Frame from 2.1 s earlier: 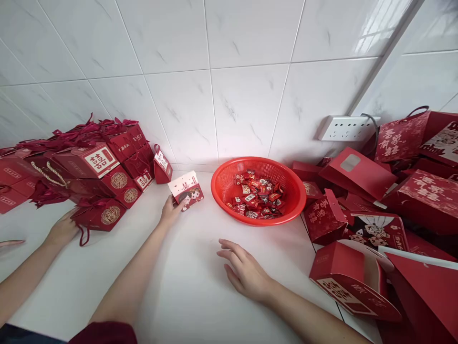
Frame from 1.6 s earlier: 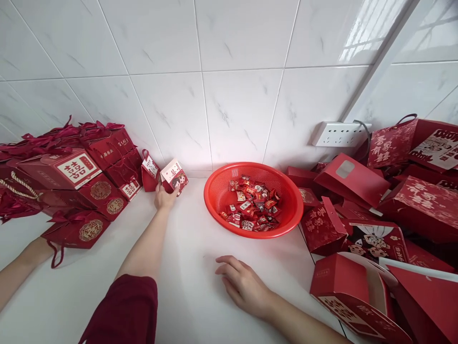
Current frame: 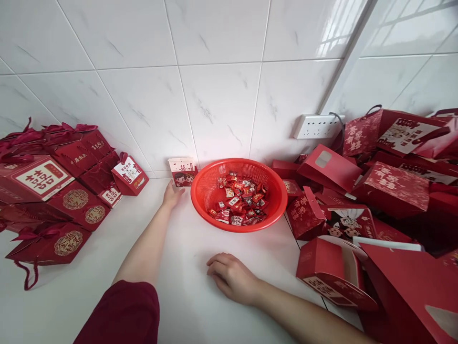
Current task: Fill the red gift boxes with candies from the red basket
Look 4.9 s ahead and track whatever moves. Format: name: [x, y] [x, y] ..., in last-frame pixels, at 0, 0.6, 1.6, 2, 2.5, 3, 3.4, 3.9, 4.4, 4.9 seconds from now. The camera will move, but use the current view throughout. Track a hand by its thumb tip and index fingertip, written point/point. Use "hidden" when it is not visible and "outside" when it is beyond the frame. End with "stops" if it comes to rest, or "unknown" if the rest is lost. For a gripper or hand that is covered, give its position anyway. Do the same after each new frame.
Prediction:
plain red gift box with oval window: [408, 287] [408, 287] [397, 277] [423, 289] [269, 223] [221, 253] [223, 249] [218, 254] [221, 264] [224, 262]
rounded red gift box with white flaps: [334, 274] [334, 274] [269, 284] [298, 245] [301, 247] [307, 250] stops
left hand: [182, 186]/[178, 182] [191, 210]/[181, 195] [254, 301]/[262, 273] [274, 248]/[289, 234] [217, 228]/[241, 226] [198, 240]/[191, 262] [209, 272]/[207, 280] [210, 256]/[186, 283] [211, 248]/[188, 269] [214, 243]/[189, 256]
right hand: [218, 277]/[208, 278] [283, 277]/[277, 262] [415, 319]/[445, 297] outside [318, 320]/[335, 265] [227, 274]/[213, 249] [236, 284]/[239, 265] [247, 291]/[238, 269] [241, 213]/[242, 212] [233, 225]/[228, 215]

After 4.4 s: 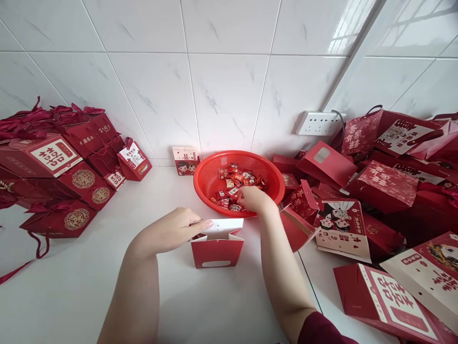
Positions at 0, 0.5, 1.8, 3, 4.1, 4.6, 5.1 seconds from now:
plain red gift box with oval window: [218, 247] [219, 238] [216, 227] [222, 232] [238, 228] [237, 223] [236, 224]
handful of red wrapped candies: hidden [232, 203] [238, 187] hidden [230, 233] stops
left hand: [211, 224]/[189, 240] [214, 220]/[191, 230] [210, 209]/[191, 218] [219, 208]/[197, 219] [240, 201]/[231, 203] [229, 196]/[228, 194] [234, 205]/[229, 204]
right hand: [239, 200]/[240, 200] [230, 211]/[226, 202] [231, 193]/[233, 193] [232, 221]/[224, 221] [243, 236]/[238, 229] [244, 234]/[240, 228] [245, 232]/[233, 224]

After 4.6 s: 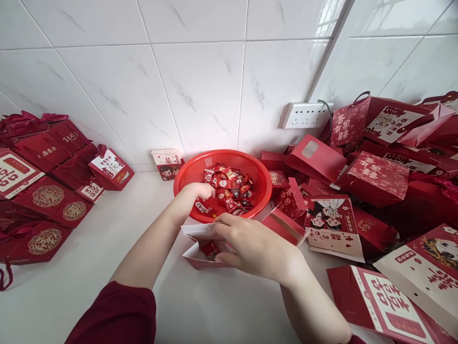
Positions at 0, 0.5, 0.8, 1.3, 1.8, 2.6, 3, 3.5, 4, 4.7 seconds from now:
plain red gift box with oval window: [206, 248] [205, 249] [206, 248] [207, 248] [220, 245] [225, 255] [223, 240] stops
small red wrapped candy: hidden hidden hidden [218, 187] [207, 217] hidden hidden hidden hidden hidden
left hand: [216, 202]/[215, 199] [221, 211]/[216, 211] [220, 220]/[216, 218] [225, 192]/[221, 194] [213, 223]/[218, 219] [217, 270]/[215, 252] [218, 254]/[206, 237] [228, 186]/[226, 186] unknown
right hand: [222, 253]/[219, 245] [224, 251]/[211, 241] [223, 251]/[213, 241] [224, 252]/[220, 244] [242, 240]/[230, 232] [241, 265]/[222, 242] [250, 241]/[247, 242] [248, 234]/[248, 238] [248, 233]/[250, 237] [245, 231]/[249, 237]

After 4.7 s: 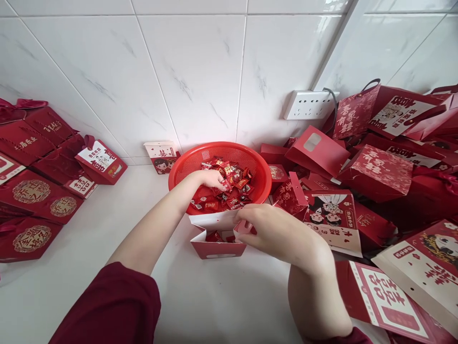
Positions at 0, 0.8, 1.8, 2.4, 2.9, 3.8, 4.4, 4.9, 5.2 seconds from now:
plain red gift box with oval window: [218, 237] [217, 239] [230, 255] [228, 253] [228, 251] [215, 267] stops
red and white wrapped candies: hidden hidden hidden hidden [220, 182] [216, 210] [212, 242] [215, 239] [215, 252]
left hand: [226, 192]/[221, 192] [221, 184]/[222, 179] [221, 194]/[228, 178] [222, 189]/[224, 181] [222, 191]/[223, 183] [209, 212]/[208, 198] [188, 244]/[209, 237] [198, 241]/[207, 219] [202, 237]/[224, 216]
right hand: [244, 229]/[248, 235] [242, 229]/[248, 237] [259, 256]/[253, 257] [256, 250]/[248, 252] [256, 249]/[246, 248] [244, 210]/[234, 208] [240, 242]/[234, 240] [221, 283]/[230, 289] [199, 335]/[210, 302]

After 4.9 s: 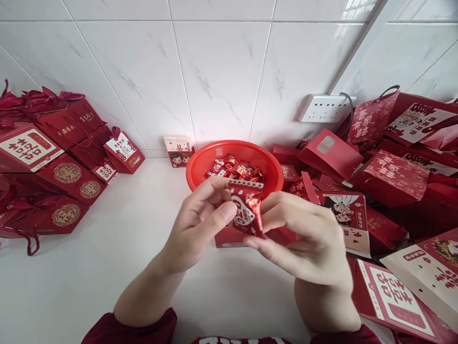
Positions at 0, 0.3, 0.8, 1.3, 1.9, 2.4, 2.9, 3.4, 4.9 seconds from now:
plain red gift box with oval window: [233, 237] [233, 237] [233, 237] [243, 240] [240, 234] [232, 236] [163, 204] [173, 165] [175, 159]
rounded red gift box with white flaps: [283, 234] [283, 234] [283, 234] [283, 234] [283, 234] [283, 234] [283, 234] [283, 234] [289, 225]
red and white wrapped candies: [246, 208] [244, 220] [248, 202] [243, 213] hidden hidden hidden hidden hidden
left hand: [232, 208]/[239, 192] [234, 207]/[251, 193] [239, 212]/[251, 189] [243, 217]/[244, 227] [241, 229]/[239, 232] [228, 224]/[226, 234] [146, 195]/[147, 192] [160, 156]/[160, 150] [245, 213]/[252, 203]
right hand: [249, 243]/[259, 245] [232, 281]/[239, 258] [252, 216]/[260, 199] [253, 219]/[250, 223] [266, 225]/[258, 232] [236, 225]/[243, 232] [189, 252]/[182, 233] [181, 276]/[173, 273] [303, 212]/[305, 204]

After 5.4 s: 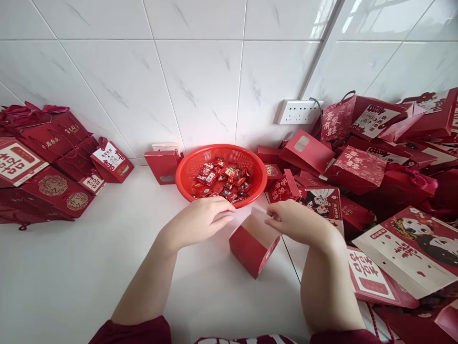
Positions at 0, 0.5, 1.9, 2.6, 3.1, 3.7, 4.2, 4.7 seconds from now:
rounded red gift box with white flaps: [254, 243] [237, 235] [207, 230] [203, 227] [199, 226] stops
left hand: [232, 216]/[237, 217] [225, 233]/[203, 246] [198, 221]/[201, 216] [201, 211]/[199, 216] [194, 181]/[195, 183] [202, 179]/[202, 196] [206, 181]/[210, 195] [199, 196]/[202, 203]
right hand: [270, 216]/[276, 227] [248, 212]/[255, 221] [236, 223]/[244, 228] [214, 207]/[216, 203] [223, 193]/[217, 180] [215, 195]/[208, 183] [217, 195]/[210, 185] [222, 195]/[219, 190]

